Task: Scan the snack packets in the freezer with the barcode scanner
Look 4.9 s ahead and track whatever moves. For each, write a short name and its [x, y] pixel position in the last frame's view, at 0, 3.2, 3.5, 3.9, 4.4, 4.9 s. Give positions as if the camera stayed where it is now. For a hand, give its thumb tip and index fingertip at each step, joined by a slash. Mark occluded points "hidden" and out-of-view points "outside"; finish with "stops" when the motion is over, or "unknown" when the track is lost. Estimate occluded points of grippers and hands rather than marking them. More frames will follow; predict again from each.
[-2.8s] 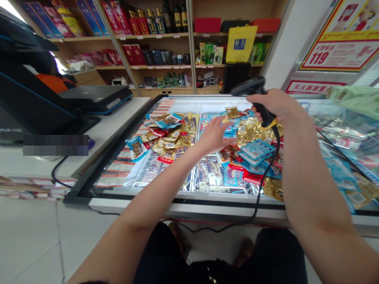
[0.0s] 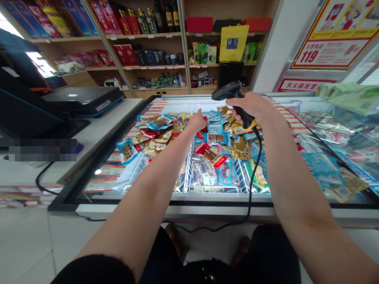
black and yellow barcode scanner: [235, 99] [213, 114] [217, 110] [220, 109] [224, 109] [216, 111]
red snack packet: hidden [172, 111] [169, 125] [164, 127] [164, 127] hidden
blue snack packet with clear window: hidden [196, 126] [196, 126] [196, 126] [196, 125] [185, 118]
left hand: [208, 125]/[201, 110] [169, 113]/[169, 113] [175, 123]/[164, 114] [198, 127]/[194, 127] [197, 124]/[193, 124] [186, 115]/[185, 114]
right hand: [225, 105]/[232, 105] [203, 117]/[209, 122] [208, 114]/[214, 119] [212, 113]/[218, 116] [216, 112]/[220, 115] [208, 118]/[216, 121]

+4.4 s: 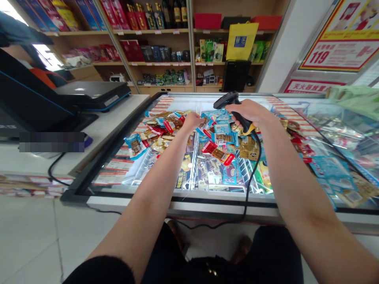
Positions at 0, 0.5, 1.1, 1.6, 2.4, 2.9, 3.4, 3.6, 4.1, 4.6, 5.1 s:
black and yellow barcode scanner: [235, 107] [227, 109] [224, 111] [224, 111] [240, 102] [249, 101] [248, 100] [246, 101] [235, 103] [225, 106] [226, 106]
blue snack packet with clear window: [205, 123] [195, 115] [195, 116] [194, 116] [181, 118] [173, 120] stops
light blue snack packet: hidden hidden hidden hidden [212, 120] [212, 120] [218, 119] [212, 119] [205, 114] [202, 113] [202, 112]
left hand: [204, 121]/[201, 122] [194, 112]/[193, 111] [192, 112]/[192, 111] [192, 112]/[191, 111] [181, 116]/[176, 110] [222, 136]/[212, 132] [217, 123]/[212, 121] [212, 121]/[208, 120] [201, 120]/[201, 114] [199, 118]/[197, 112] [198, 118]/[196, 112]
right hand: [226, 111]/[230, 114] [218, 116]/[226, 120] [218, 121]/[228, 122] [219, 121]/[228, 122] [231, 109]/[239, 110] [238, 106]/[246, 109] [237, 106]/[246, 108] [236, 107]/[244, 107] [226, 106]/[233, 109] [216, 108]/[223, 112] [217, 107]/[223, 112]

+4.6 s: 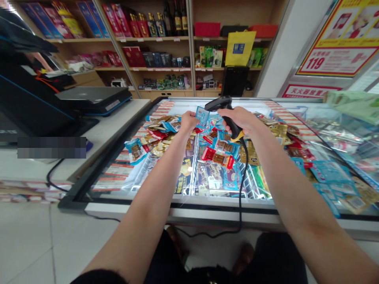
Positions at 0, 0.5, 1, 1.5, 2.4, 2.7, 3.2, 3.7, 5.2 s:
black and yellow barcode scanner: [226, 111] [226, 111] [236, 105] [237, 111] [243, 122] [231, 125] [225, 128] [226, 128] [250, 126]
light blue snack packet: [203, 118] [202, 117] [173, 121] [173, 122] [174, 126] stops
red snack packet: hidden hidden [194, 128] [194, 128] [199, 122] [201, 120] [200, 119] [199, 119] [167, 126]
left hand: [199, 123]/[197, 116] [198, 123]/[196, 116] [171, 117]/[170, 113] [185, 118]/[181, 113] unknown
right hand: [217, 113]/[224, 117] [218, 113]/[224, 118] [228, 106]/[234, 111] [230, 113]/[235, 116] [236, 121]/[240, 126] [225, 122]/[229, 131] [220, 126]/[225, 138] [220, 126]/[226, 138] [244, 122]/[247, 129]

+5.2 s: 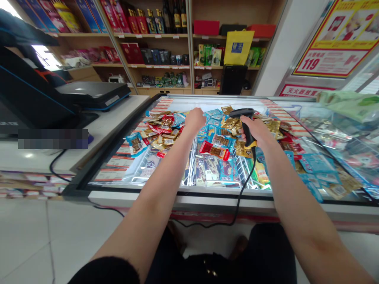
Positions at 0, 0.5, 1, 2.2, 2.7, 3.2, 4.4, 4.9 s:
black and yellow barcode scanner: [245, 121] [248, 120] [237, 120] [221, 120] [222, 121] [229, 123] [246, 121] [243, 123]
light blue snack packet: [211, 120] [211, 120] hidden [196, 113] [196, 115] hidden [183, 119] [183, 119]
right hand: [240, 118]/[242, 124] [243, 116]/[245, 123] [233, 117]/[235, 124] [216, 118]/[219, 127] [217, 119]/[220, 128] [224, 120]/[227, 128] [241, 119]/[242, 125] [238, 122]/[239, 127]

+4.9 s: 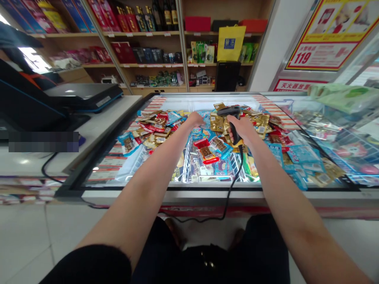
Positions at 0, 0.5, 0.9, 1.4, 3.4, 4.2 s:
black and yellow barcode scanner: [232, 118] [213, 123] [210, 124] [211, 125] [232, 121] [226, 121]
light blue snack packet: [204, 115] [197, 116] [189, 117] [189, 117] [171, 117] [171, 117]
right hand: [227, 117]/[228, 123] [209, 120]/[213, 129] [206, 123]/[211, 130] [206, 124]/[211, 132] [227, 118]/[231, 125] [222, 118]/[226, 126]

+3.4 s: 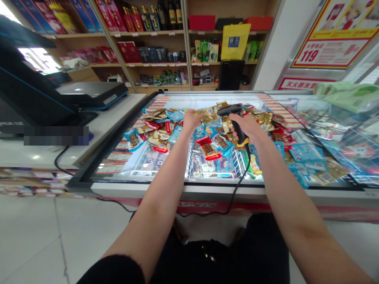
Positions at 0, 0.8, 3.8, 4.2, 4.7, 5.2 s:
black and yellow barcode scanner: [234, 118] [229, 118] [218, 123] [217, 123] [217, 124] [211, 121]
gold snack packet: [205, 116] [204, 118] [156, 133] stops
light blue snack packet: [200, 131] [200, 131] [195, 115] [195, 115] [194, 115] [172, 111]
left hand: [200, 117]/[198, 114] [200, 118]/[199, 115] [196, 120]/[193, 120] [194, 121]/[192, 121] [195, 121]/[193, 120] [174, 116]/[174, 116]
right hand: [229, 116]/[233, 123] [224, 115]/[228, 124] [215, 121]/[219, 132] [214, 122]/[218, 133] [213, 122]/[218, 133] [207, 120]/[211, 127]

